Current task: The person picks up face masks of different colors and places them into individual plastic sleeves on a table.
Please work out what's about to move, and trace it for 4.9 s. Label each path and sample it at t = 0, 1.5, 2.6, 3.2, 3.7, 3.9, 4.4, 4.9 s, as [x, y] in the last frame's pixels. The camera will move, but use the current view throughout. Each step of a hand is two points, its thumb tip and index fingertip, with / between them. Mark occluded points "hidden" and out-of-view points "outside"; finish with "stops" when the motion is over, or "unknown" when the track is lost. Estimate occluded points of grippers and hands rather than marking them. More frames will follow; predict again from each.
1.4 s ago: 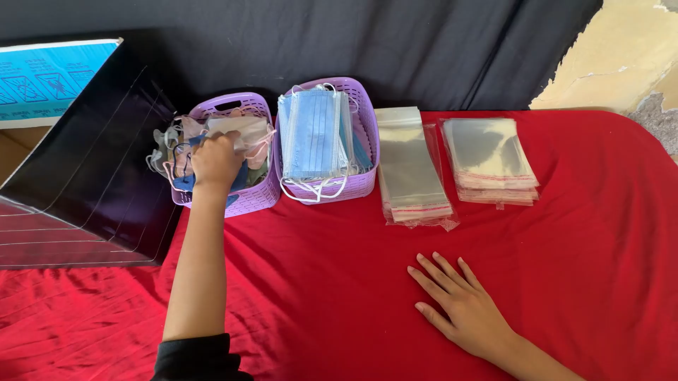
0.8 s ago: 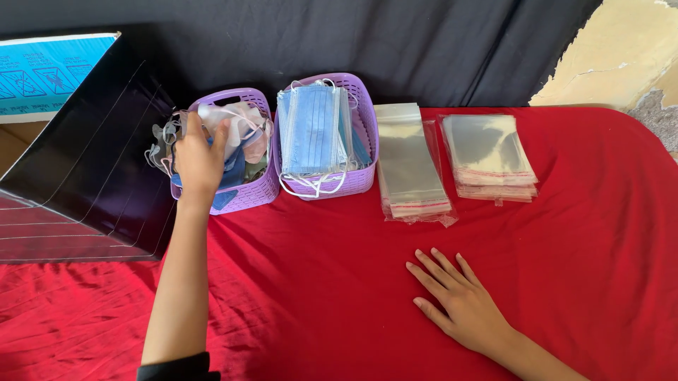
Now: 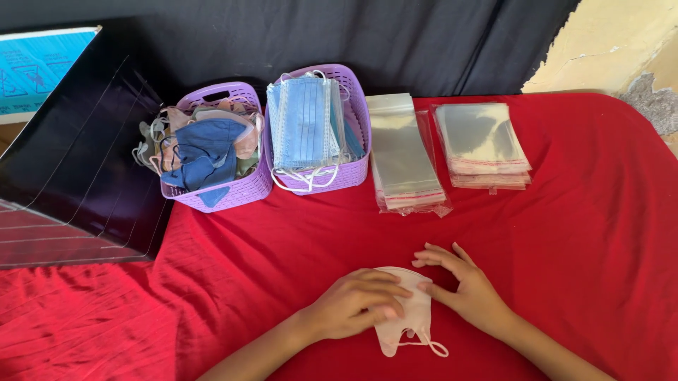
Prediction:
pale pink face mask: [405, 307] [377, 258] [398, 259] [412, 256] [437, 236] [492, 208] [450, 254] [424, 261]
clear plastic sleeve: [482, 135] [432, 199] [409, 251] [395, 253] [377, 226] [380, 227] [388, 240] [390, 245]
left hand: [394, 313]/[402, 312] [351, 244]/[363, 234] [384, 241]/[392, 243] [392, 258]/[400, 241] [372, 234]/[373, 227] [367, 232]/[371, 225] [376, 242]/[381, 222] [381, 251]/[390, 232]
right hand: [420, 285]/[415, 257] [470, 218]/[464, 217] [431, 249]/[429, 209] [427, 252]/[426, 243] [462, 229]/[460, 225] [513, 199]/[514, 208] [456, 237]/[448, 229] [432, 236]/[419, 236]

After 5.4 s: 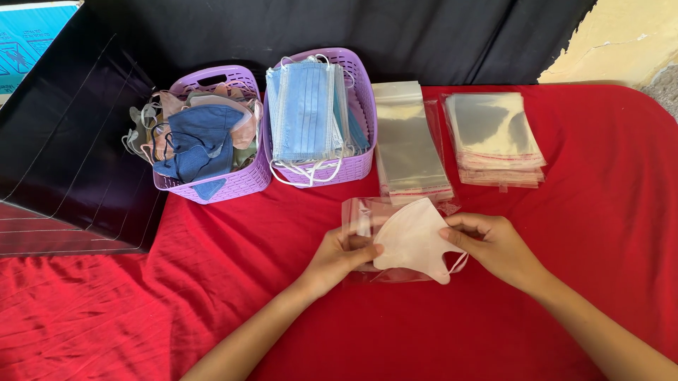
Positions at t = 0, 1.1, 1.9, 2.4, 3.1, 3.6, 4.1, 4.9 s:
pale pink face mask: [414, 240] [405, 252] [403, 257] [375, 246] [386, 269] [420, 230] [473, 185] [289, 241]
clear plastic sleeve: [394, 240] [401, 251] [425, 254] [383, 250] [396, 267] [432, 239] [481, 192] [299, 247]
left hand: [380, 250]/[382, 224] [384, 248]/[398, 234] [395, 266]/[402, 228] [357, 234]/[356, 222] [378, 256]/[375, 256] [386, 258]/[387, 229] [410, 298]/[416, 256] [276, 241]/[237, 204]
right hand: [442, 236]/[432, 233] [432, 255]/[420, 247] [418, 259]/[402, 247] [444, 243]/[433, 230] [441, 254]/[440, 211] [468, 227]/[467, 217] [520, 192]/[526, 186] [432, 278]/[424, 242]

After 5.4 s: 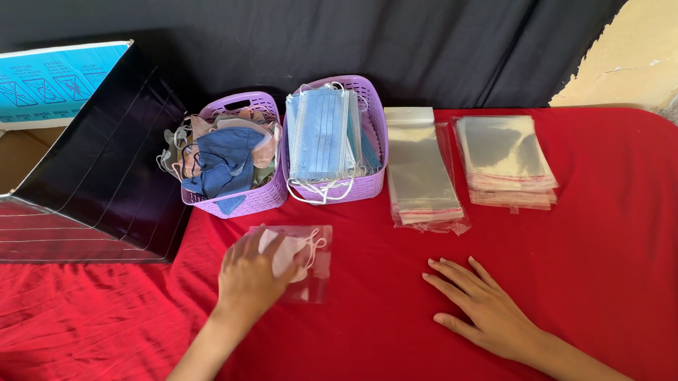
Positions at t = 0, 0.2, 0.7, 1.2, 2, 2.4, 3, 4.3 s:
dark blue face mask: [229, 150] [229, 150] [235, 165] [441, 300] [403, 270] [402, 262] [420, 257] [456, 238]
clear plastic sleeve: [504, 151] [504, 151] [504, 151] [504, 151] [508, 154] [427, 261] [428, 257] [395, 243]
left hand: [303, 255]/[282, 233] [245, 160]/[239, 169] [268, 165]/[262, 169] [436, 304]/[439, 281] [385, 252]/[397, 250] [374, 224]/[400, 245] [402, 249]/[403, 242] [384, 242]/[387, 221]
right hand: [435, 317]/[421, 275] [435, 316]/[421, 275] [437, 312]/[422, 274] [452, 286]/[442, 285] [538, 191]/[530, 187] [462, 266]/[450, 268] [449, 266]/[445, 257] [487, 242]/[480, 230]

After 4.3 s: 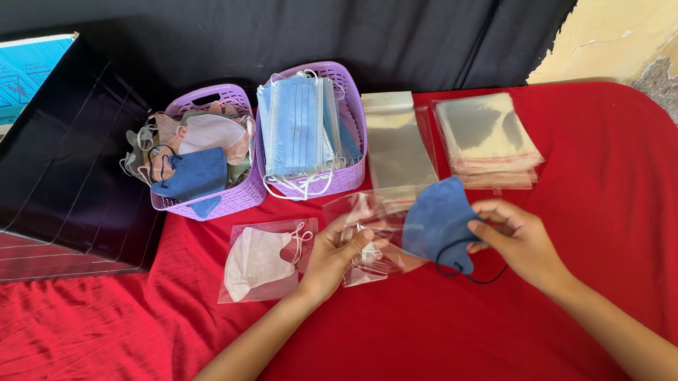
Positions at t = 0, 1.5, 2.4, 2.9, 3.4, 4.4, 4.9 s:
dark blue face mask: [441, 224] [396, 242] [394, 244] [378, 247] [269, 285] [259, 284] [259, 284]
dark blue face mask: [196, 174] [196, 174] [196, 174] [196, 174] [196, 174] [191, 165] [345, 225]
clear plastic sleeve: [379, 235] [388, 235] [402, 241] [387, 244] [281, 298] [263, 309] [263, 309]
left hand: [369, 234]/[371, 212] [384, 249]/[390, 222] [383, 240]/[386, 220] [359, 234]/[358, 216] [265, 254]/[253, 238] [207, 163]/[198, 175] [334, 223]/[332, 195]
right hand: [472, 227]/[465, 215] [410, 243]/[404, 227] [413, 244]/[413, 245] [420, 253]/[407, 235] [421, 276]/[406, 241] stops

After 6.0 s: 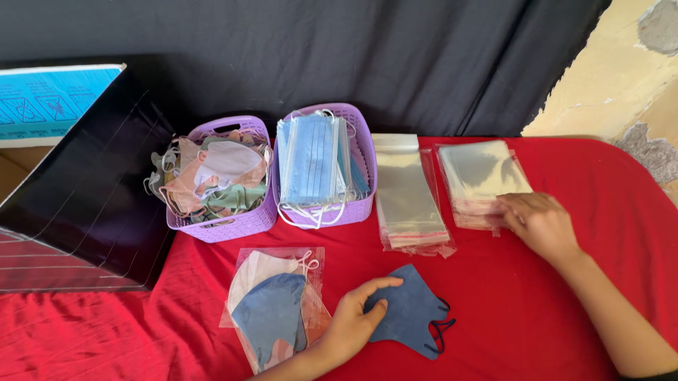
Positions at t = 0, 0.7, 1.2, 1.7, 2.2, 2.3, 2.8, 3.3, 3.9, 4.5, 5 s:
dark blue face mask: [404, 309] [400, 298] [397, 295] [411, 291] [434, 270] [439, 268] [451, 256] [496, 233] [456, 268] [439, 281] [436, 274]
clear plastic sleeve: [484, 178] [468, 239] [431, 290] [415, 278] [395, 276] [391, 276] [410, 270] [415, 280] [408, 283] [405, 285] [396, 277]
left hand: [386, 299]/[402, 281] [376, 274]/[393, 273] [383, 287]/[385, 277] [376, 273]/[380, 270] [374, 274]/[362, 251] [374, 276]/[361, 246] [377, 282]/[367, 243] [378, 283]/[370, 246] [382, 286]/[379, 250] [383, 281]/[377, 247] [372, 272]/[370, 243]
right hand: [504, 209]/[502, 201] [491, 251]/[482, 256] [457, 278]/[463, 230] [446, 297]/[439, 293] [455, 273]/[452, 276] [460, 270]/[453, 263] [472, 259]/[465, 246] [531, 237]/[527, 224] [485, 261]/[474, 253] [460, 267]/[457, 252] [448, 253]/[438, 250]

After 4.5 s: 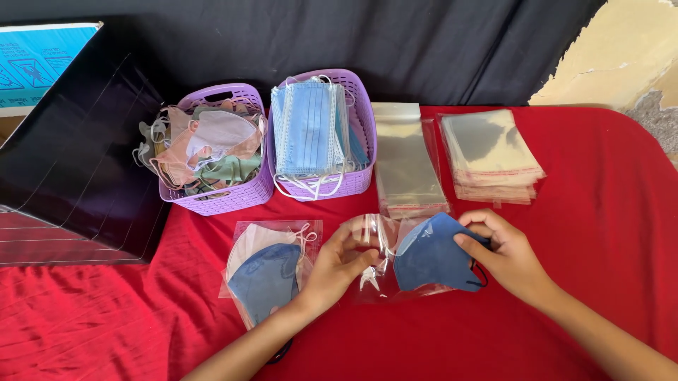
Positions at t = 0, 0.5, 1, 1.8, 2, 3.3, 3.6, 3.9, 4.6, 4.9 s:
dark blue face mask: [438, 254] [434, 247] [430, 250] [415, 257] [403, 265] [404, 256] [403, 255] [407, 257] [398, 253] [397, 265]
clear plastic sleeve: [403, 257] [394, 250] [398, 253] [390, 251] [385, 255] [395, 250] [394, 253] [400, 257] [400, 256] [411, 265]
left hand: [380, 254]/[375, 221] [370, 245]/[368, 216] [370, 253]/[367, 213] [365, 248]/[372, 214] [367, 255]/[365, 221] [378, 259]/[384, 223] [378, 260]/[380, 222] [384, 261]/[388, 232] [382, 260]/[385, 235] [390, 273]/[390, 276]
right hand: [460, 240]/[457, 225] [448, 226]/[438, 224] [445, 228]/[435, 222] [437, 243]/[432, 236] [427, 252]/[418, 243] [427, 250]/[424, 227] [429, 248]/[424, 229] [432, 245]/[428, 230] [426, 253]/[423, 238] [421, 260]/[408, 245]

